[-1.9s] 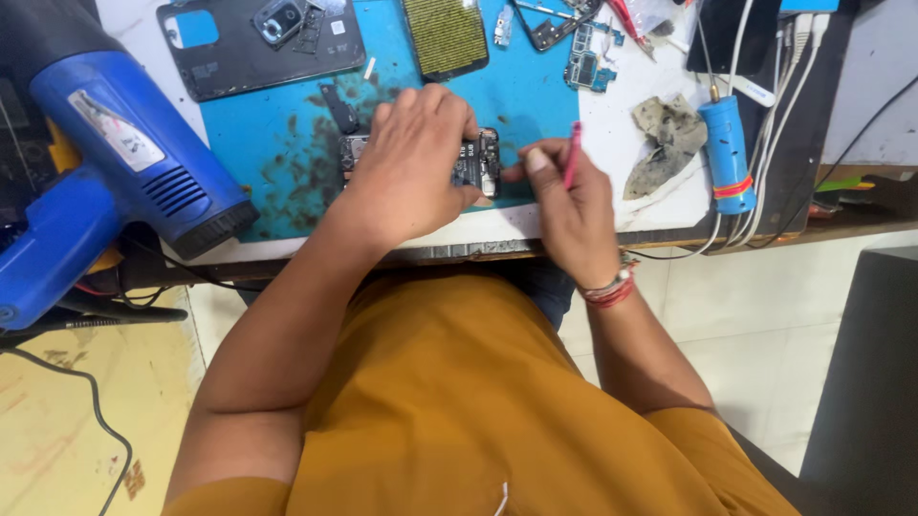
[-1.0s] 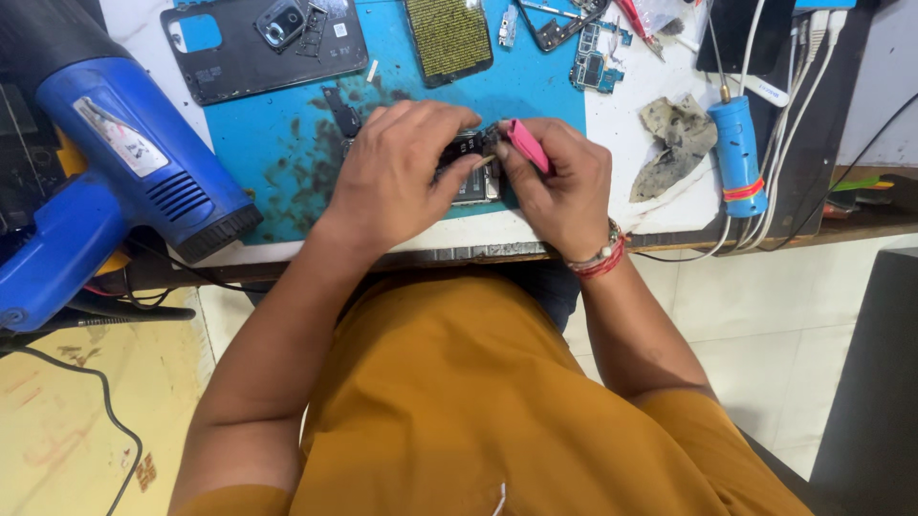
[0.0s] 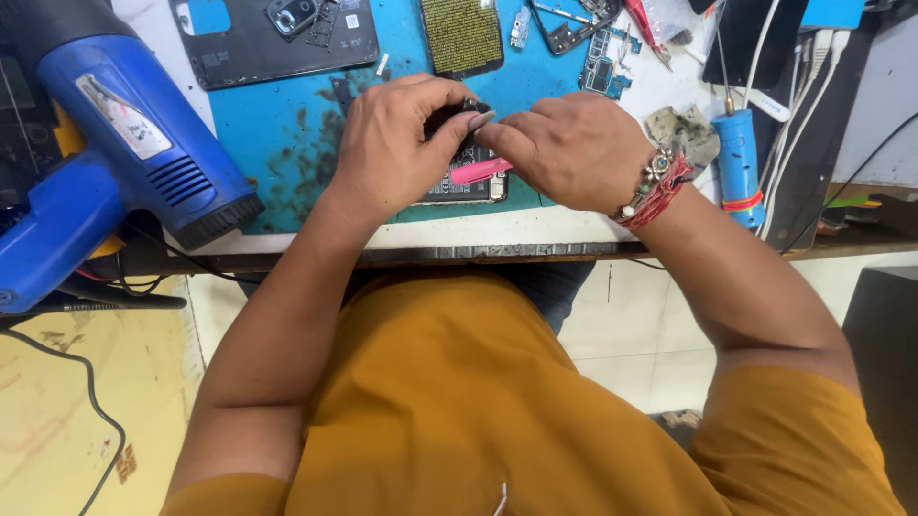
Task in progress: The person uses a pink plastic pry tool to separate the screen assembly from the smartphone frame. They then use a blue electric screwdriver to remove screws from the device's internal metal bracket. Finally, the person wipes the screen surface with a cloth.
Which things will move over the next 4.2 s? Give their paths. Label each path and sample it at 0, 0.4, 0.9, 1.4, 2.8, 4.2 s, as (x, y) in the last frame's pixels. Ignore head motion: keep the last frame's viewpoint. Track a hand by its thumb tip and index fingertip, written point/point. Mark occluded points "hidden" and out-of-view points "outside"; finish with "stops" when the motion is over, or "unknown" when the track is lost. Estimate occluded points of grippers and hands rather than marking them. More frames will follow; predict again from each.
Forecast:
pink utility knife: (488, 169) (481, 179) (516, 127) (552, 75) (679, 210) (606, 130)
smartphone frame: (435, 163) (433, 164) (431, 165) (432, 168) (484, 175) (469, 161)
left hand: (475, 115)/(469, 101) (475, 115)/(470, 101) (471, 116)/(464, 101) (492, 158)/(474, 123) (560, 218)/(547, 127) (503, 202)/(483, 103)
right hand: (515, 153)/(486, 129) (512, 155)/(491, 140) (499, 141)/(518, 121) (521, 97)/(541, 96) (666, 184)/(660, 175) (561, 120)/(555, 110)

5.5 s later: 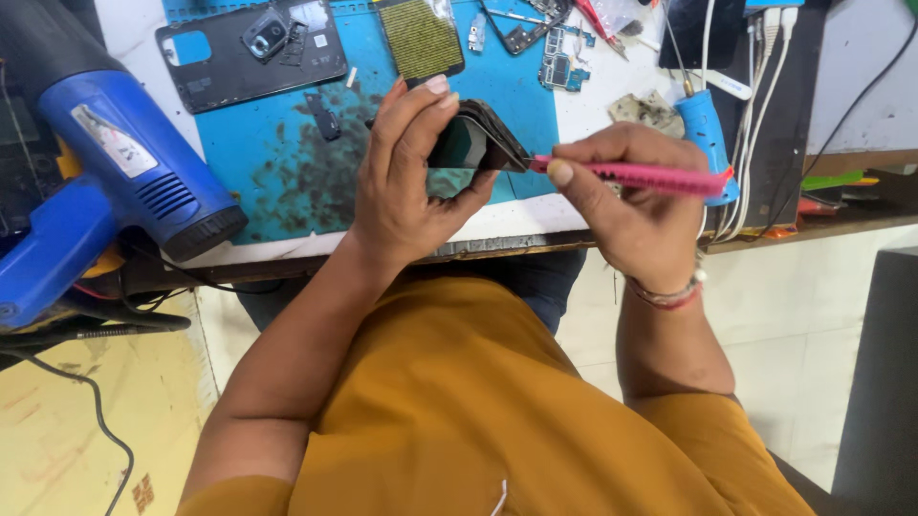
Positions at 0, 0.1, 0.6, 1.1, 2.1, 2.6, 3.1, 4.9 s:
pink utility knife: (628, 175) (622, 154) (563, 168) (498, 173) (457, 192) (531, 173) (464, 185) (626, 178)
smartphone frame: (462, 139) (460, 136) (434, 109) (397, 109) (368, 82) (378, 80) (413, 100) (540, 131)
black phone screen panel: (452, 145) (450, 141) (420, 121) (387, 126) (356, 97) (348, 85) (383, 115) hidden
left hand: (496, 165)/(453, 104) (495, 164)/(445, 97) (465, 152)/(392, 64) (453, 159)/(346, 76) (410, 109)/(324, 59) (379, 76)/(316, 45) (383, 91)/(366, 57) outside
right hand: (560, 166)/(567, 156) (561, 148)/(562, 145) (513, 156)/(521, 140) (465, 159)/(475, 144) (425, 181)/(434, 167) (484, 159)/(472, 143) (443, 155)/(447, 138) (580, 154)/(560, 171)

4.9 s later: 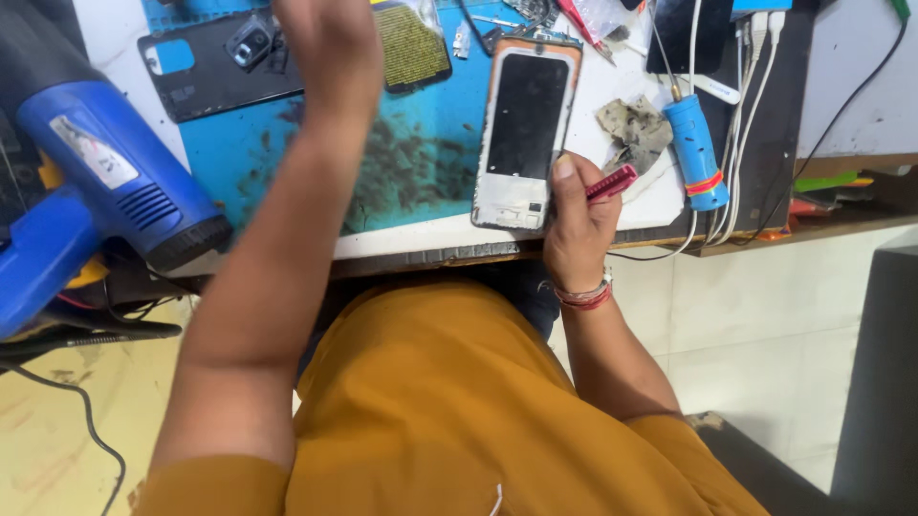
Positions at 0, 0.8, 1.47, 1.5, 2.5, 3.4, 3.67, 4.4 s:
pink utility knife: (608, 185) (476, 97) stops
smartphone frame: (525, 135) (333, 152) (317, 135) (317, 135) (299, 138) (306, 141) stops
blue electric screwdriver: (696, 152) (679, 131) (706, 144) (670, 162) (448, 274) (433, 262) (424, 256) (404, 247)
left hand: outside (201, 122)/(341, 91) (183, 120)/(328, 61) (182, 123)/(327, 62) (160, 154)/(297, 85) (169, 157)/(304, 77) (167, 160)/(304, 76) (175, 163)/(314, 77)
right hand: (565, 158)/(545, 175) (652, 131)/(694, 101) (692, 163)/(712, 139) (667, 176)/(673, 158) (436, 289)/(458, 256) (422, 280)/(445, 247) (416, 276)/(441, 242) (398, 269)/(422, 234)

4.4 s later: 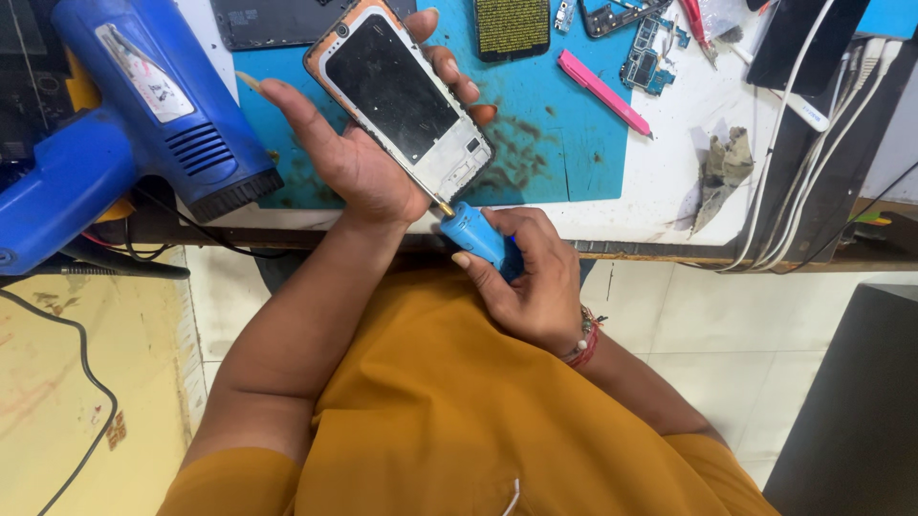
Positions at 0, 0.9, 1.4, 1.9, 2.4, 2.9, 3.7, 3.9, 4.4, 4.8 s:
blue electric screwdriver: (480, 239) (480, 238) (497, 253) (513, 268) (542, 274) (544, 270) (537, 271) (536, 271) (539, 266) (541, 264)
left hand: (243, 100)/(421, 31) (244, 95)/(426, 34) (227, 90)/(410, 37) (224, 84)/(411, 34) (229, 82)/(410, 34) (238, 80)/(409, 34) (240, 80)/(405, 38) stops
right hand: (459, 257)/(490, 225) (458, 254)/(487, 219) (475, 268)/(507, 237) (490, 282)/(519, 250) (518, 284)/(550, 250) (523, 277)/(556, 247) (516, 278)/(547, 247) (516, 279)/(548, 248) (520, 271)/(552, 244) (521, 267)/(554, 243)

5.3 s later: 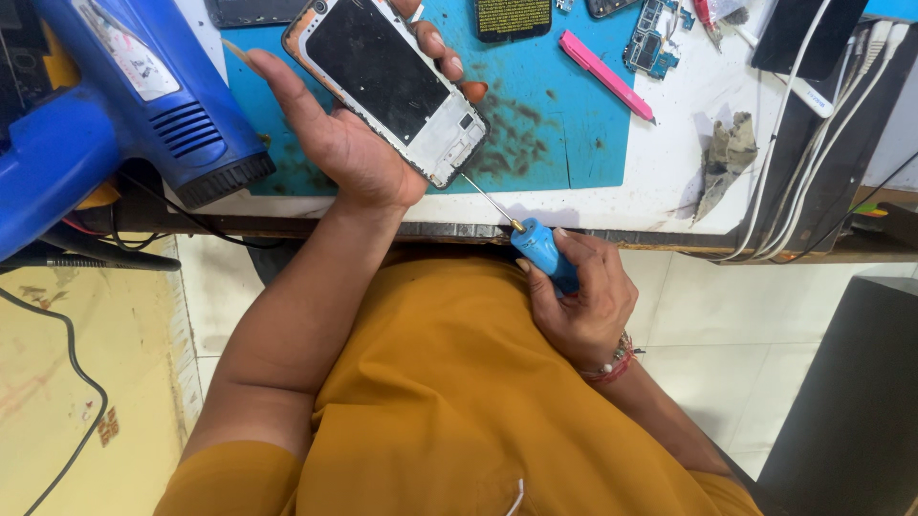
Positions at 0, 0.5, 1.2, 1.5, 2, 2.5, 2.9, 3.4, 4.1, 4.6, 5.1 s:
blue electric screwdriver: (545, 255) (547, 254) (547, 251) (548, 248) (550, 245) (553, 241) (554, 240) (555, 240) (554, 239) (566, 236) (566, 236)
right hand: (524, 257)/(558, 234) (526, 254)/(559, 233) (525, 252)/(561, 231) (526, 249)/(562, 229) (528, 245)/(565, 225) (532, 241)/(567, 221) (533, 240)/(568, 219) (533, 241)/(569, 220) (533, 241)/(568, 216) (542, 239)/(577, 212) (542, 240)/(579, 214)

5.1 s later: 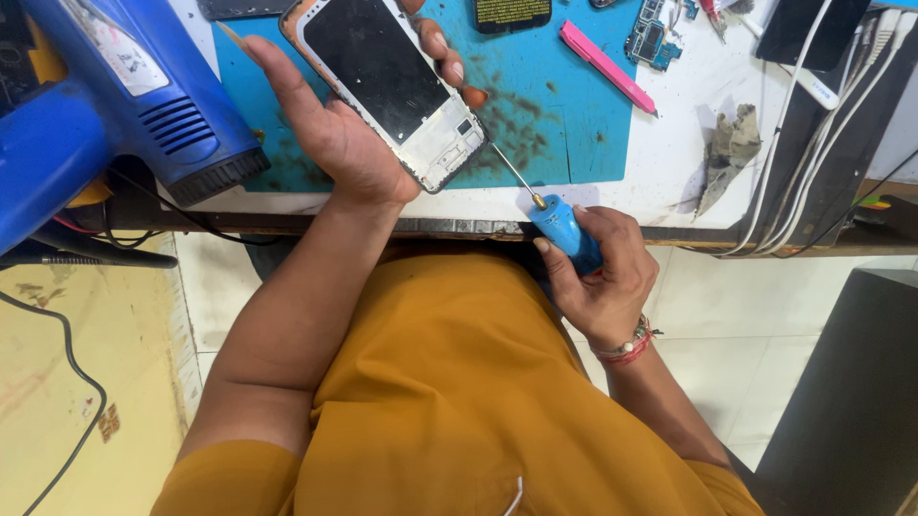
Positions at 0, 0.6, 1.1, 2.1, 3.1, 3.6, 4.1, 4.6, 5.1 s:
blue electric screwdriver: (567, 235) (570, 236) (558, 239) (560, 243) (557, 247) (555, 248) (553, 251) (551, 252) (546, 255)
right hand: (543, 239)/(581, 212) (545, 241)/(584, 214) (538, 244)/(573, 218) (538, 247)/(574, 221) (538, 249)/(571, 226) (535, 251)/(569, 228) (531, 253)/(566, 228) (529, 255)/(564, 230) (525, 256)/(559, 233)

